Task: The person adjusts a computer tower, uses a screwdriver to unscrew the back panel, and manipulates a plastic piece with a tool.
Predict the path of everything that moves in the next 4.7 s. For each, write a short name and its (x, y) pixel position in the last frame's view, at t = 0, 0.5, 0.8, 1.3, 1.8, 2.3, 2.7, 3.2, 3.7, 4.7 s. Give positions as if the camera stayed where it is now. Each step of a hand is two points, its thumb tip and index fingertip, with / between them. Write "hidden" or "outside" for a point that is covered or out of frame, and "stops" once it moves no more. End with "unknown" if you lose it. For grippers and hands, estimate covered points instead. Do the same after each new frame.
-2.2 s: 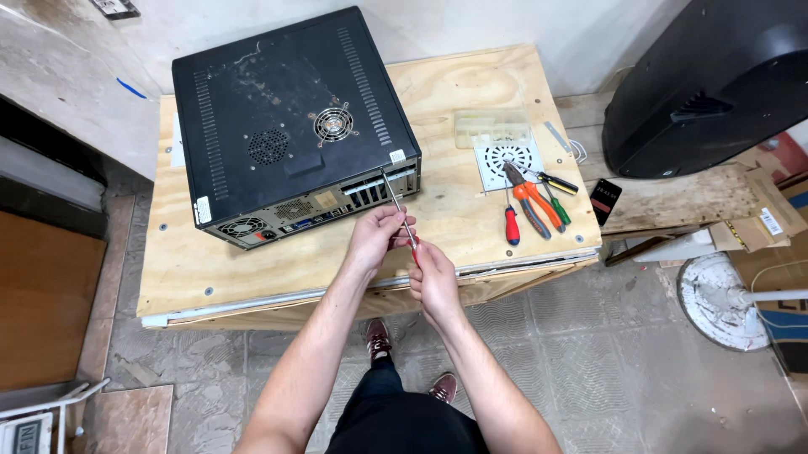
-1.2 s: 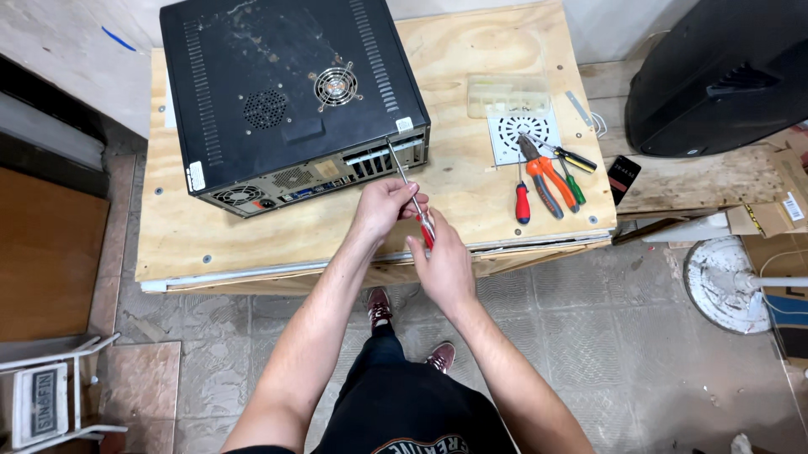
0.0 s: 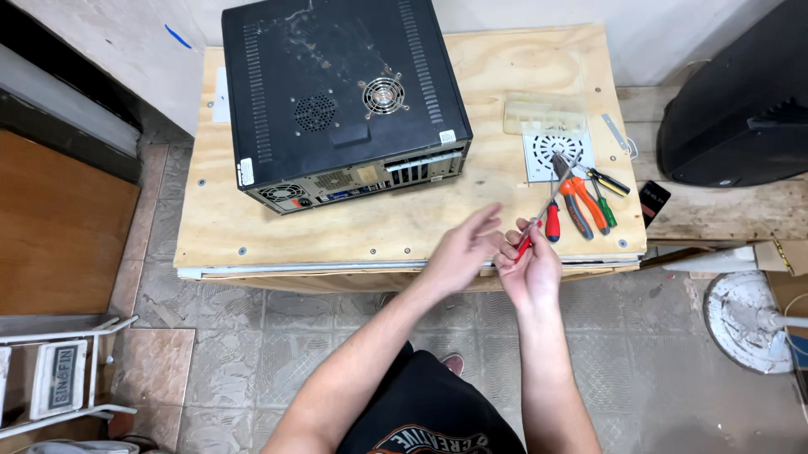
black computer tower: (346, 98) (346, 98) (352, 91) (354, 92) (351, 92) (356, 86) (356, 89) (357, 92) (341, 97) (328, 94)
long screwdriver with translucent red handle: (543, 214) (493, 145) (498, 104) (492, 102) (500, 109) (511, 115) (508, 120) (503, 121) (481, 141) (466, 148)
left hand: (497, 225)/(492, 200) (349, 172)/(336, 156) (272, 152)/(242, 137) (276, 153)/(246, 143) (252, 171)/(244, 170) (255, 168)/(245, 164) (258, 169)/(247, 166) (245, 166)/(240, 164) (209, 165)/(210, 160) (196, 159)/(195, 158)
right hand: (533, 225)/(520, 223) (476, 172)/(475, 170) (484, 138)/(482, 140) (479, 133)/(480, 122) (472, 132)/(479, 119) (479, 129)/(483, 118) (474, 126)/(477, 119) (473, 130)/(474, 127) (451, 151)/(456, 147) (437, 149)/(436, 152)

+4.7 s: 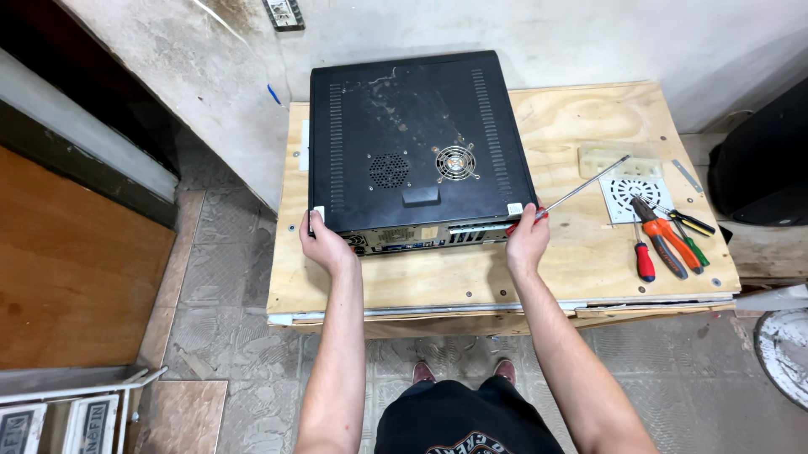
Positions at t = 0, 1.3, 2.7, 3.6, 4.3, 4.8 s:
black computer tower: (415, 149) (437, 123) (555, 97) (624, 114) (635, 111) (635, 111)
long screwdriver with translucent red handle: (563, 198) (574, 216) (594, 222) (622, 244) (621, 242) (633, 247)
left hand: (315, 212)/(307, 211) (390, 129)/(368, 117) (612, 112)/(615, 82) (735, 126)/(704, 99) (658, 238)/(655, 232) (627, 235)/(628, 242)
right hand: (535, 199)/(528, 202) (557, 204)/(547, 211) (585, 240)/(586, 237) (624, 259)/(624, 252) (622, 259)/(626, 254) (668, 229)/(632, 227)

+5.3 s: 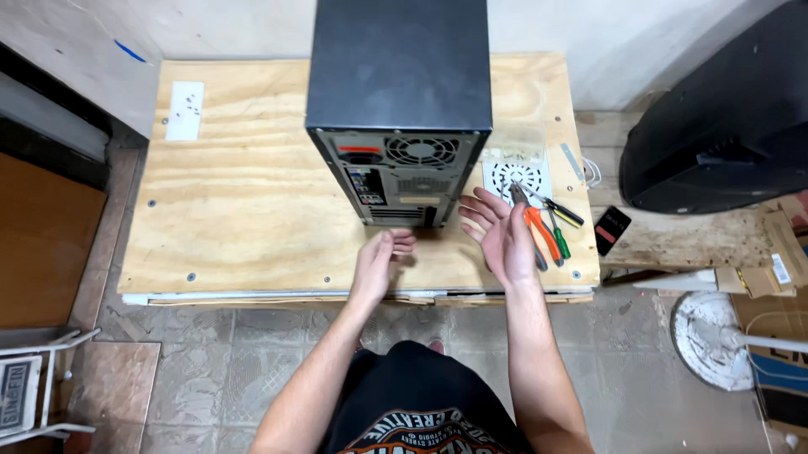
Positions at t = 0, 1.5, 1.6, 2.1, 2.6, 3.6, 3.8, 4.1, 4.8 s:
black computer tower: (400, 101) (374, 63) (343, 66) (296, 50) (275, 40) (300, 25) (302, 24) (299, 12) (315, 39)
left hand: (384, 230)/(408, 233) (388, 190)/(316, 159) (370, 177)/(296, 150) (253, 116)/(214, 100) (206, 97)/(188, 79) (313, 184)/(261, 179) (311, 176)/(258, 183) (319, 155)/(255, 178) (264, 109)/(207, 119)
right hand: (524, 203)/(477, 189) (427, 194)/(449, 168) (378, 190)/(414, 154) (256, 201)/(324, 165) (243, 191)/(286, 152) (450, 94)/(428, 88) (473, 55)/(465, 47) (467, 23)/(459, 18) (474, 132)/(474, 114)

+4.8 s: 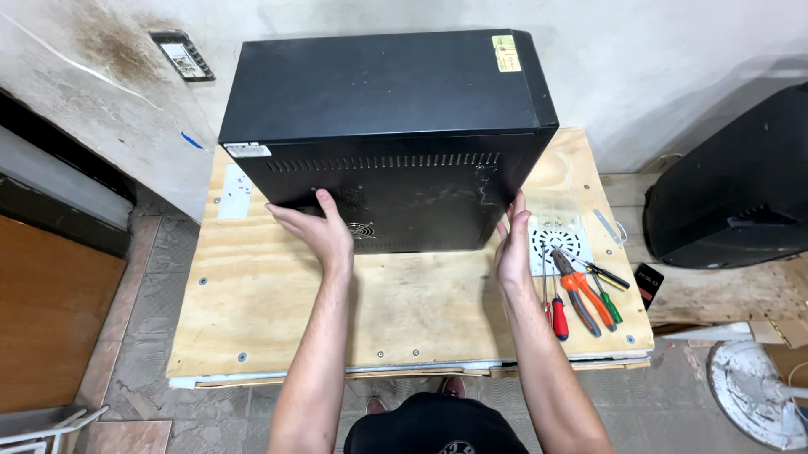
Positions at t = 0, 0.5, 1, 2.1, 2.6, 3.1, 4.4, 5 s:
black computer tower: (386, 139) (383, 141) (387, 143) (391, 154) (409, 177) (413, 177) (412, 160) (411, 170)
left hand: (324, 193)/(270, 204) (327, 187)/(279, 187) (497, 251)/(432, 221) (459, 275)/(386, 241) (369, 262)/(340, 215) (369, 273)/(346, 245) (381, 248)/(350, 230) (380, 247)/(351, 229)
right hand: (529, 211)/(519, 191) (515, 245)/(511, 219) (543, 162)/(526, 137) (534, 245)/(506, 206) (466, 302)/(474, 256) (454, 270)/(465, 247) (435, 249)/(453, 223) (435, 248)/(453, 223)

